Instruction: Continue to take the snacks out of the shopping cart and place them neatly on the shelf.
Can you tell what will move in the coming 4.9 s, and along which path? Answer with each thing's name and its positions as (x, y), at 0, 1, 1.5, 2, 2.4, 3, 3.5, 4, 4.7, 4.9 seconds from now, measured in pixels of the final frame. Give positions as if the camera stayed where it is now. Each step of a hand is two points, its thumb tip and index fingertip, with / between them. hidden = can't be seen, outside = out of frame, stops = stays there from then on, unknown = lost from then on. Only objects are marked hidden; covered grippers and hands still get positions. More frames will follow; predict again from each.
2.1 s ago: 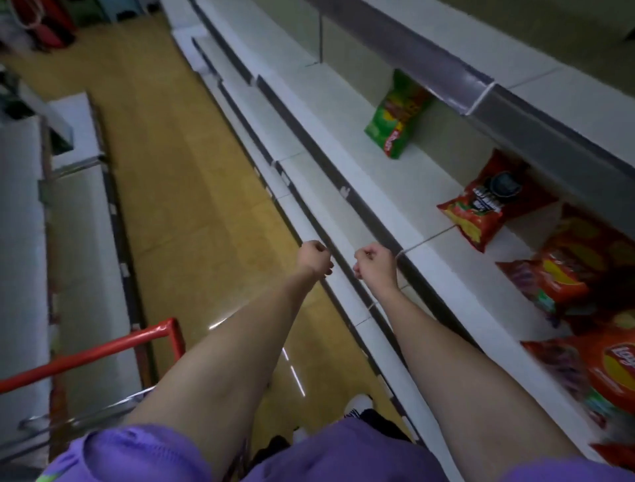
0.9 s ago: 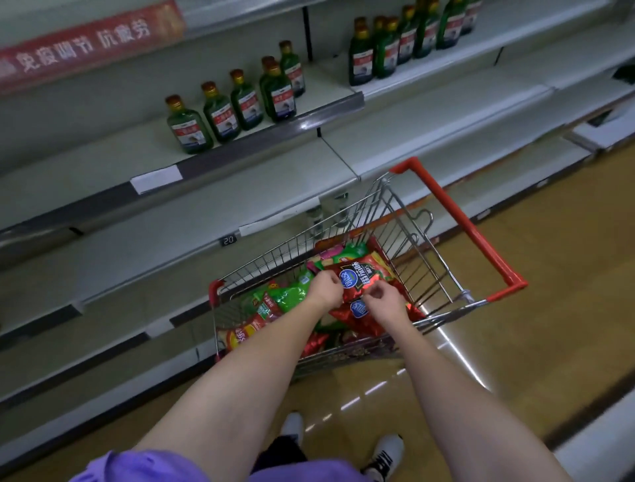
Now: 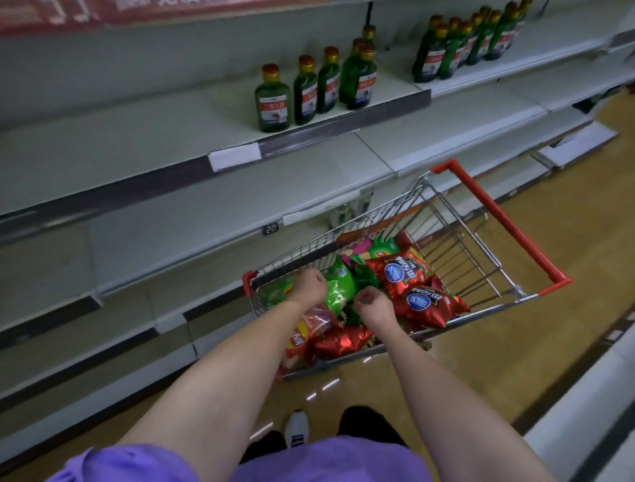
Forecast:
red Lay's chip bag: (306, 330) (297, 332) (298, 324) (346, 283) (415, 318) (615, 433) outside outside outside outside
left hand: (318, 286)/(326, 289) (289, 314)/(288, 304) (312, 300)/(301, 284) (350, 298)/(353, 261) (429, 327)/(422, 293) outside/(586, 377) outside outside outside outside
right hand: (356, 307)/(357, 303) (298, 302)/(312, 292) (318, 287)/(313, 290) (383, 261)/(377, 266) (455, 314)/(462, 313) (629, 435)/outside outside outside outside outside

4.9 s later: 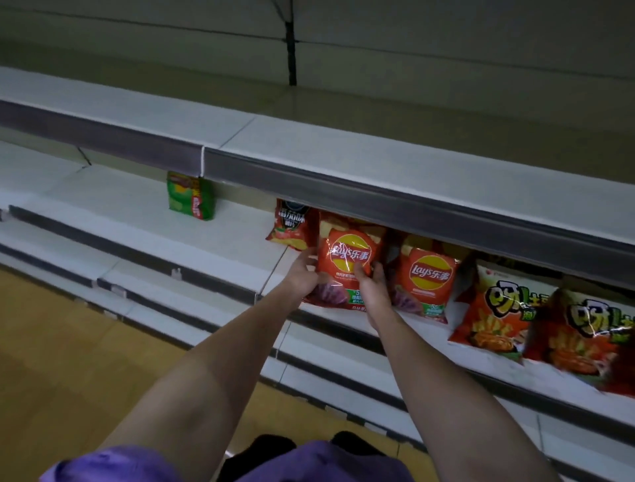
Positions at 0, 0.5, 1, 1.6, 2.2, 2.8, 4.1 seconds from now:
red Lay's chip bag: (347, 263) (354, 259) (355, 257) (354, 279) stops
left hand: (332, 276)/(320, 250) (349, 272)/(340, 250) (311, 272)/(314, 271) (131, 449)/(138, 445) outside outside outside
right hand: (356, 258)/(369, 259) (363, 267)/(378, 266) (348, 264)/(346, 276) (161, 399)/(168, 408) outside outside outside

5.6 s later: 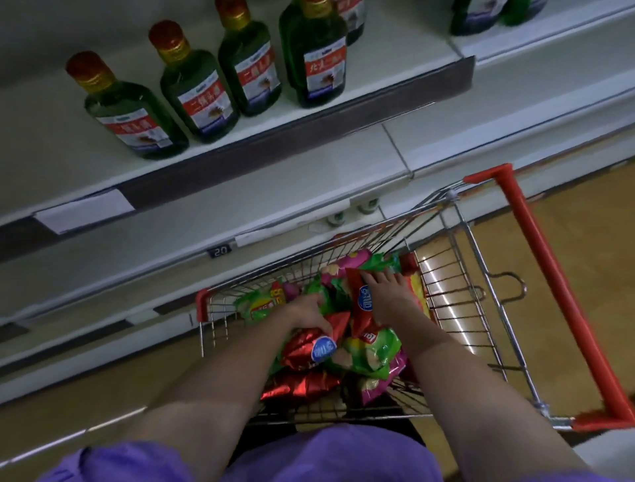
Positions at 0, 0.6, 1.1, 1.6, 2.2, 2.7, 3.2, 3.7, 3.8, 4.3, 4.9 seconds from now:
red Copico tomato chip bag: (375, 298) (372, 311) (380, 291) (506, 403) outside outside outside outside outside outside outside
red Copico tomato chip bag: (317, 343) (323, 325) (324, 294) (438, 346) outside outside outside outside outside outside outside
left hand: (334, 334)/(321, 304) (323, 325)/(319, 288) (318, 291)/(324, 253) (446, 319)/(440, 299) outside outside outside outside outside outside outside
right hand: (376, 315)/(366, 266) (358, 313)/(390, 278) (364, 281)/(404, 271) (521, 395)/(569, 420) outside outside outside outside outside outside outside

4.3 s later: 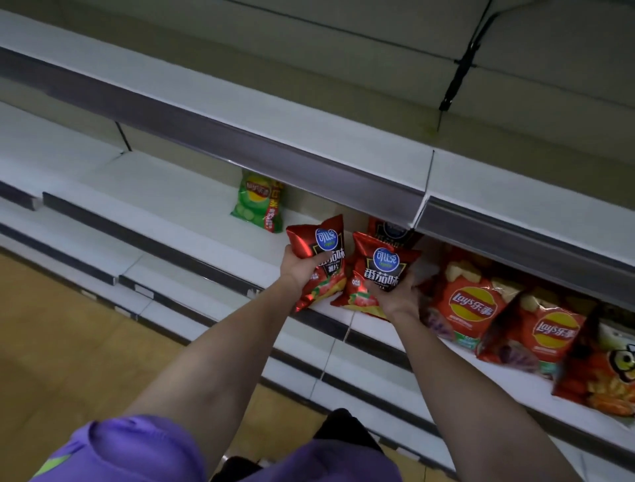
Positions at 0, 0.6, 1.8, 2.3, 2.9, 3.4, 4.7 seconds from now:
red Copico tomato chip bag: (320, 261) (296, 259) (320, 227) stops
left hand: (335, 253)/(308, 245) (297, 249)/(287, 246) (230, 262)/(235, 258) (7, 435)/(13, 428) outside outside outside
right hand: (363, 281)/(407, 272) (288, 267)/(312, 251) (271, 260)/(278, 258) (61, 386)/(70, 381) outside outside outside

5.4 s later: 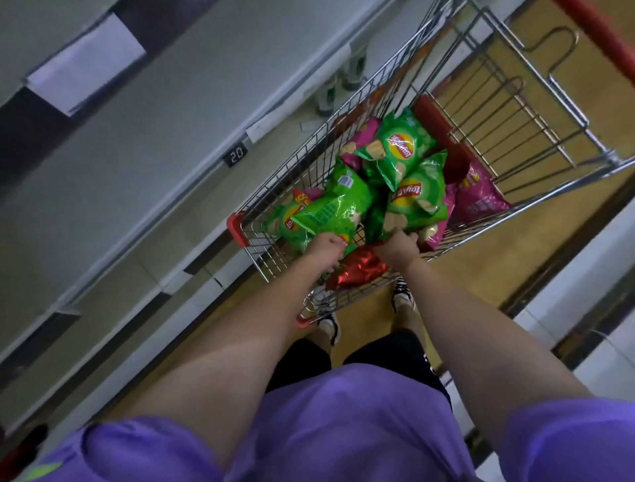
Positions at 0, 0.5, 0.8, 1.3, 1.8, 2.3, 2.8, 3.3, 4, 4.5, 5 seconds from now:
red Copico tomato chip bag: (357, 268) (351, 269) (407, 220) (588, 186) outside outside outside outside outside outside outside
left hand: (341, 245)/(344, 247) (365, 266)/(352, 238) (408, 250)/(398, 198) (571, 218)/(551, 172) outside outside outside outside outside outside outside
right hand: (368, 248)/(386, 233) (384, 236)/(386, 240) (432, 196)/(430, 204) (619, 202)/(630, 191) outside outside outside outside outside outside outside

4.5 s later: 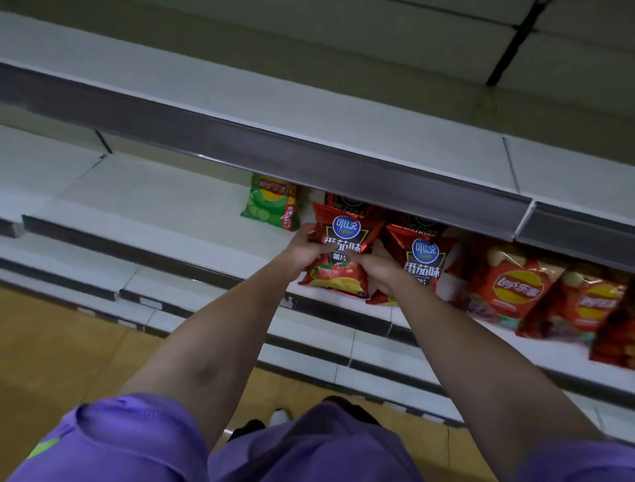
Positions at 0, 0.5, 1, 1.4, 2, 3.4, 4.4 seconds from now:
red Copico tomato chip bag: (340, 250) (344, 248) (349, 245) (363, 249) (378, 276) hidden hidden
left hand: (338, 246)/(322, 229) (337, 246)/(325, 226) (336, 240)/(318, 239) (305, 281)/(302, 281) outside outside outside
right hand: (342, 250)/(366, 238) (347, 249)/(372, 239) (348, 248)/(378, 240) (341, 263)/(346, 253) (306, 437)/(301, 438) outside outside

